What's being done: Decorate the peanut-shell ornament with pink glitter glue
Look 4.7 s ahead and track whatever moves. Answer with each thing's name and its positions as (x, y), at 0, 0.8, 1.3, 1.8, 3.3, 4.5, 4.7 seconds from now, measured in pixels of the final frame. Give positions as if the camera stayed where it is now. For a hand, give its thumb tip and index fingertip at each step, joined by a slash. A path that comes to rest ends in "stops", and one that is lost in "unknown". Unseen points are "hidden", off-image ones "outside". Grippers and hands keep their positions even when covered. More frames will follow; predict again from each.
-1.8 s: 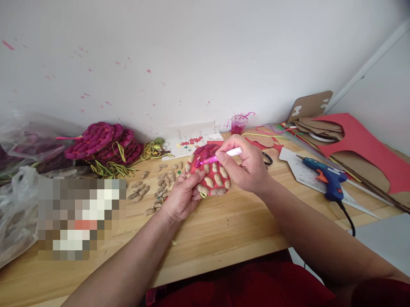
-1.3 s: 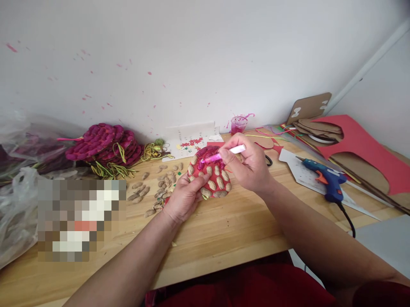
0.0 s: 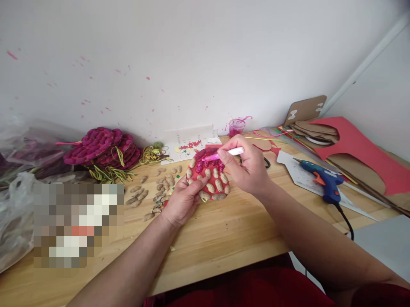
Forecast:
red peanut-shell ornament: (209, 175) (208, 174) (207, 175) (207, 175) (205, 173) (205, 167) (204, 167)
pink and white glitter glue pen: (222, 155) (219, 159) (219, 159) (247, 125) (251, 112) (222, 168) (219, 171)
right hand: (220, 152)/(224, 155) (216, 158)/(220, 161) (216, 157)/(220, 161) (243, 119)/(247, 123) (249, 104)/(252, 109) (218, 169)/(215, 168) (216, 173)/(212, 172)

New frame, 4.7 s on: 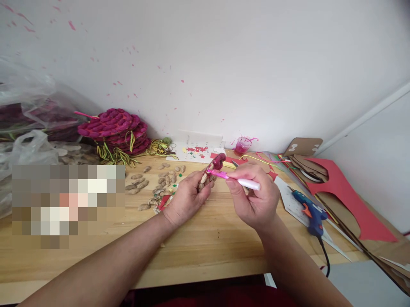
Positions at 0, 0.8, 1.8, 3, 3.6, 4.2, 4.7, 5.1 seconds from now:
red peanut-shell ornament: (212, 172) (211, 174) (211, 175) (212, 179) stops
pink and white glitter glue pen: (234, 179) (232, 180) (231, 181) (227, 178) (226, 177) (234, 169) (232, 170) (236, 165)
left hand: (213, 184)/(207, 191) (209, 184)/(213, 183) (208, 185)/(206, 190) (216, 185)/(208, 187) (215, 187)/(210, 188) stops
right hand: (229, 180)/(229, 178) (227, 181)/(227, 180) (226, 182)/(227, 181) (223, 180)/(223, 178) (222, 177)/(221, 176) (232, 169)/(233, 168) (233, 167)/(233, 167) (236, 165)/(236, 165)

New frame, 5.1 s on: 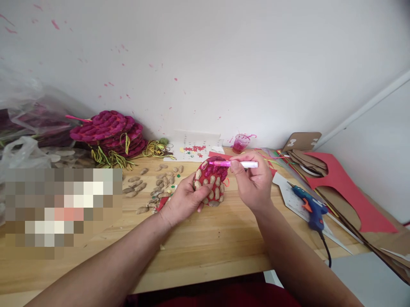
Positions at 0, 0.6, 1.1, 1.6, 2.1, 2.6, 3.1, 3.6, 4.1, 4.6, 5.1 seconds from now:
pink and white glitter glue pen: (233, 164) (235, 166) (237, 169) (236, 171) (238, 170) (235, 171) (238, 171) (241, 167) stops

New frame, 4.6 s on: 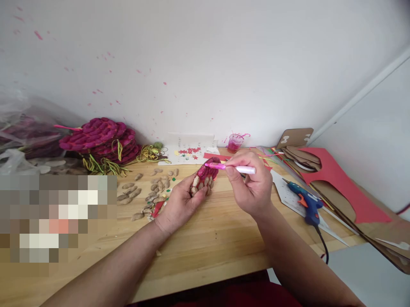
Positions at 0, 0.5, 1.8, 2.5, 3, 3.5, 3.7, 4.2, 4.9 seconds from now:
pink and white glitter glue pen: (231, 168) (230, 167) (229, 168) (226, 172) (229, 167) (226, 171) (226, 170) (224, 170) (221, 171)
left hand: (205, 187)/(208, 182) (211, 188)/(209, 184) stops
right hand: (227, 168)/(227, 168) (230, 166)/(229, 165) (227, 168)/(227, 168) (224, 171)/(224, 170) (226, 167)/(226, 166) (222, 171)/(223, 171) (222, 171)/(223, 172) (220, 171)/(220, 172) (217, 171)/(216, 171)

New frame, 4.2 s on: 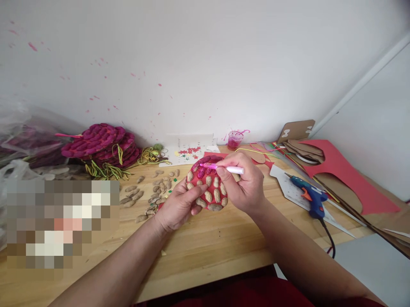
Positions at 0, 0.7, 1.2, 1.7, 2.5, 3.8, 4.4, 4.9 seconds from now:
pink and white glitter glue pen: (223, 168) (220, 169) (217, 173) (217, 174) (219, 170) (213, 175) (214, 175) (215, 171)
right hand: (219, 169)/(219, 170) (216, 169)/(214, 170) (212, 174)/(212, 175) (214, 172)/(214, 174) (215, 171)/(215, 172) (210, 176)/(210, 177) (209, 175)/(210, 176) (213, 172)/(213, 172)

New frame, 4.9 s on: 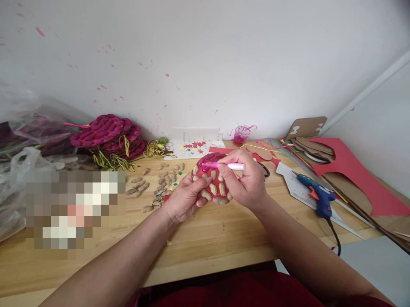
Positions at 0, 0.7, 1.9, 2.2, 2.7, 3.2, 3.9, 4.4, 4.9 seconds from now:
pink and white glitter glue pen: (223, 165) (225, 164) (219, 168) (219, 169) (225, 166) (227, 161) (259, 129) (249, 126) (248, 126)
right hand: (221, 166)/(221, 166) (222, 164)/(222, 165) (215, 170)/(214, 171) (216, 170)/(216, 172) (222, 165)/(222, 167) (225, 161)/(226, 164) (258, 123)/(259, 127) (243, 127)/(246, 129) (245, 124)/(247, 126)

